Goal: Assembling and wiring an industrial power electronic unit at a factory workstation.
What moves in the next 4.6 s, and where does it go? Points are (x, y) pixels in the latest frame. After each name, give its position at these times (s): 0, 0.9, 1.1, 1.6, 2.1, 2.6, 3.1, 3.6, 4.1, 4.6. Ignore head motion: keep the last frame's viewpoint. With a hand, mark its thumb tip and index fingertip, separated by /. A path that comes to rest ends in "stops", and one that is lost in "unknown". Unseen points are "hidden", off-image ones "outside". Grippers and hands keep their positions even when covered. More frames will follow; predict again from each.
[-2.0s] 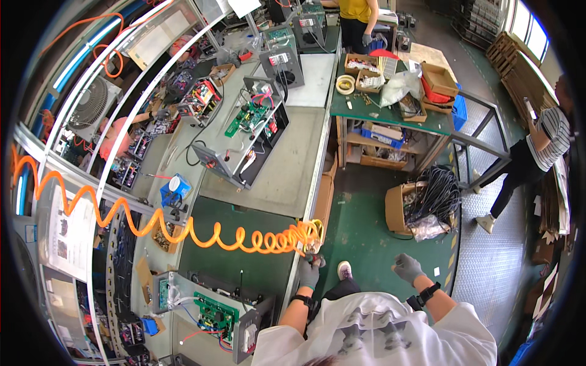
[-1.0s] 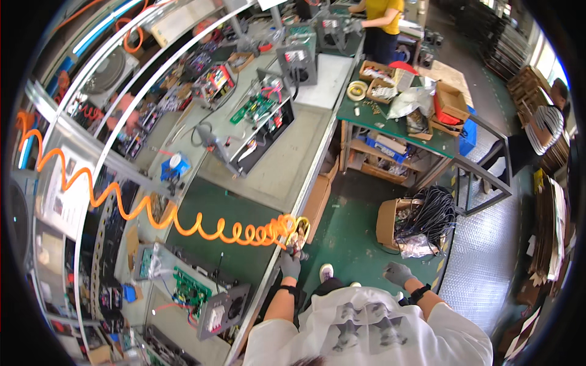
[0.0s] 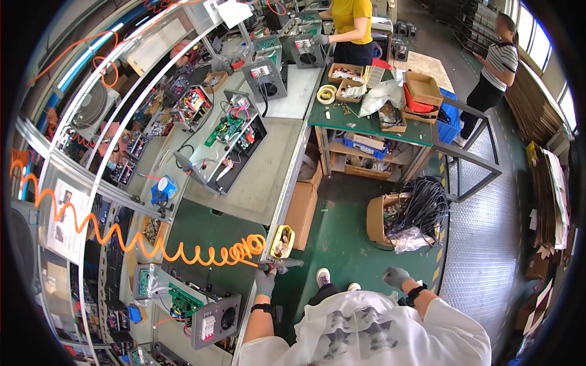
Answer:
grey welder chassis with green circuit board: (307, 48) (307, 48) (307, 48) (307, 48) (307, 48) (307, 48) (307, 37) (310, 33) stops
left hand: (275, 270)/(270, 264) (284, 267)/(278, 263) (283, 267)/(275, 264) (290, 268)/(281, 263) unknown
right hand: (383, 278)/(385, 274) (383, 283)/(385, 278) (382, 281)/(383, 277) (374, 272)/(375, 269) (351, 210)/(352, 207) (319, 67)/(322, 61) (306, 49)/(309, 47) (317, 55)/(320, 53) (336, 55)/(337, 53) (343, 54)/(345, 53)

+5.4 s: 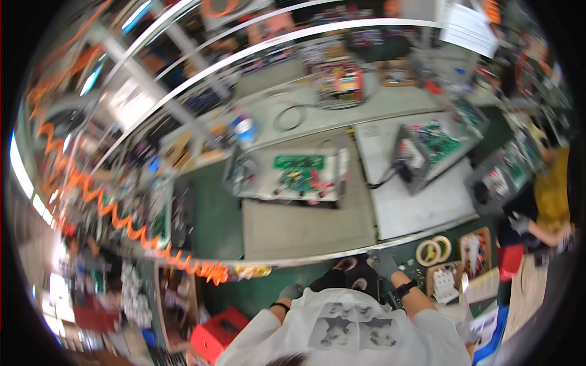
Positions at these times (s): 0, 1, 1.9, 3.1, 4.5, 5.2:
welder chassis with loose red and blue cables: (165, 215) (165, 215) (165, 220) (180, 225) (169, 221) (169, 222)
thin red wire with white connector: hidden hidden hidden (163, 202) (148, 197) (174, 224)
left hand: (304, 289)/(303, 288) (232, 341)/(234, 339) (144, 238)/(145, 233) (165, 244)/(167, 238) (150, 200)/(155, 198) (178, 226)/(181, 223)
right hand: (371, 262)/(372, 253) (192, 242)/(197, 246) (155, 233)/(157, 233) (175, 244)/(181, 245) (165, 209)/(168, 199) (169, 217)/(168, 210)

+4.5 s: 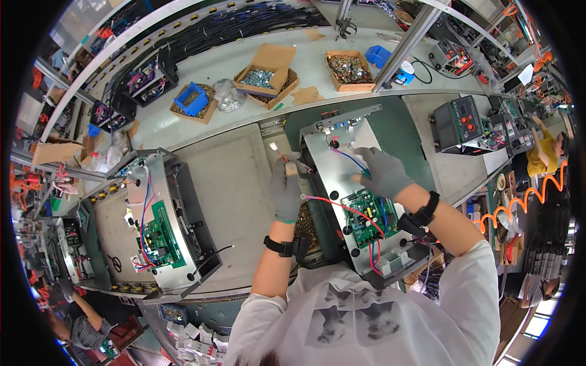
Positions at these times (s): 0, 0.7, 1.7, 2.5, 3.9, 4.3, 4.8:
thin red wire with white connector: (282, 156) (325, 202) hidden hidden (349, 179) (349, 179) (347, 185)
left hand: (288, 163)/(293, 156) (326, 204)/(327, 197) (332, 199)/(338, 188) (334, 204)/(339, 196) (334, 229)/(327, 214) (350, 228)/(344, 214) (335, 229)/(334, 222)
right hand: (357, 175)/(359, 153) (362, 188)/(351, 176) (363, 189)/(340, 184) (363, 191)/(339, 187) (394, 215)/(396, 200) (393, 255)/(397, 243) (354, 186)/(361, 179)

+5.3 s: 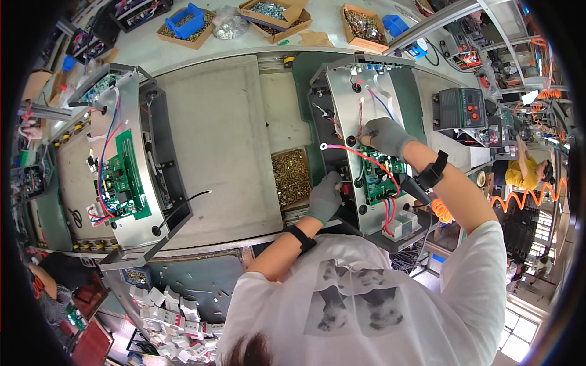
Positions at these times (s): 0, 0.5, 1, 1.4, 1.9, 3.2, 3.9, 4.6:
welder chassis with loose red and blue cables: (371, 151) (371, 151) (371, 151) (371, 151) (371, 151) (384, 144) (390, 144) (392, 146)
left hand: (337, 186)/(336, 180) (336, 191)/(336, 186) (340, 183)/(340, 173) (366, 144)/(367, 133) (369, 144)/(370, 135) (362, 143)/(366, 138) (355, 136)/(357, 133) (356, 143)/(359, 141)
right hand: (363, 142)/(365, 138) (363, 142)/(363, 140) (385, 136)/(379, 130) (381, 132)/(379, 125) (386, 140)/(385, 134) (419, 195)/(422, 194) stops

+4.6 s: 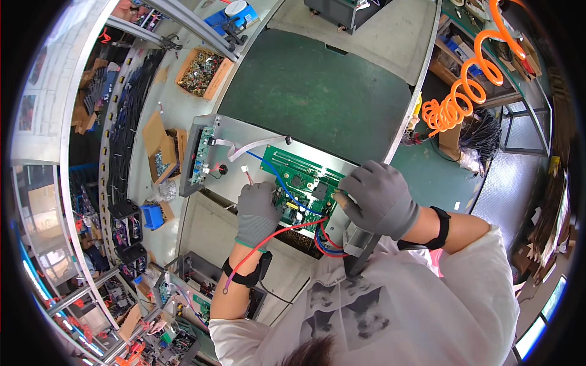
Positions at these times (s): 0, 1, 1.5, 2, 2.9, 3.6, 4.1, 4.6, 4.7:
welder chassis with loose red and blue cables: (282, 180) (281, 181) (281, 181) (280, 181) (285, 155) (293, 135) (298, 139) stops
left hand: (271, 196)/(271, 191) (275, 200)/(273, 193) (272, 195)/(271, 191) (273, 189)/(271, 186) (260, 221)/(254, 216) (291, 174)/(279, 163) (309, 148)/(301, 142) (309, 200)/(306, 195) (323, 206)/(321, 201)
right hand: (346, 196)/(351, 190) (343, 197)/(354, 192) (346, 195)/(351, 189) (345, 195)/(355, 190) (384, 153)/(396, 140) (340, 173)/(347, 160) (338, 170)/(339, 158) (357, 180)/(359, 168) (368, 182)/(371, 172)

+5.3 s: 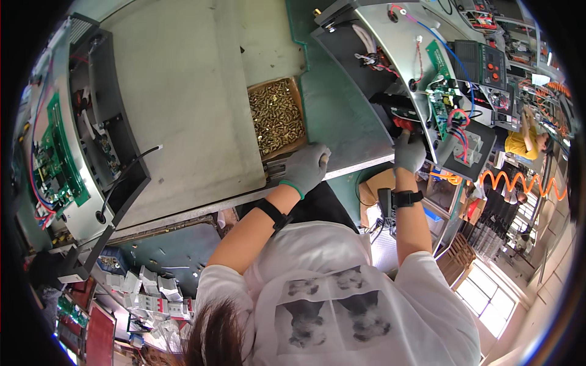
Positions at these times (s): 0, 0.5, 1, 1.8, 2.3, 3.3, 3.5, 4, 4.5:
thin red wire with white connector: (420, 59) (420, 59) (420, 59) (420, 59) (413, 65) (428, 83) stops
left hand: (326, 155)/(325, 154) (390, 149)/(391, 139) (377, 132)/(371, 128) (365, 104)/(366, 100) (360, 95)/(362, 101) (385, 121)/(382, 125) (383, 120)/(381, 126) (383, 120)/(381, 126) (388, 127)/(388, 123)
right hand: (404, 130)/(406, 133) (390, 142)/(385, 142) (384, 128)/(379, 131) (390, 134)/(388, 138) (406, 61)/(398, 45) (428, 92)/(426, 94) (428, 94)/(427, 94) (429, 100)/(429, 100) (429, 101)/(429, 101)

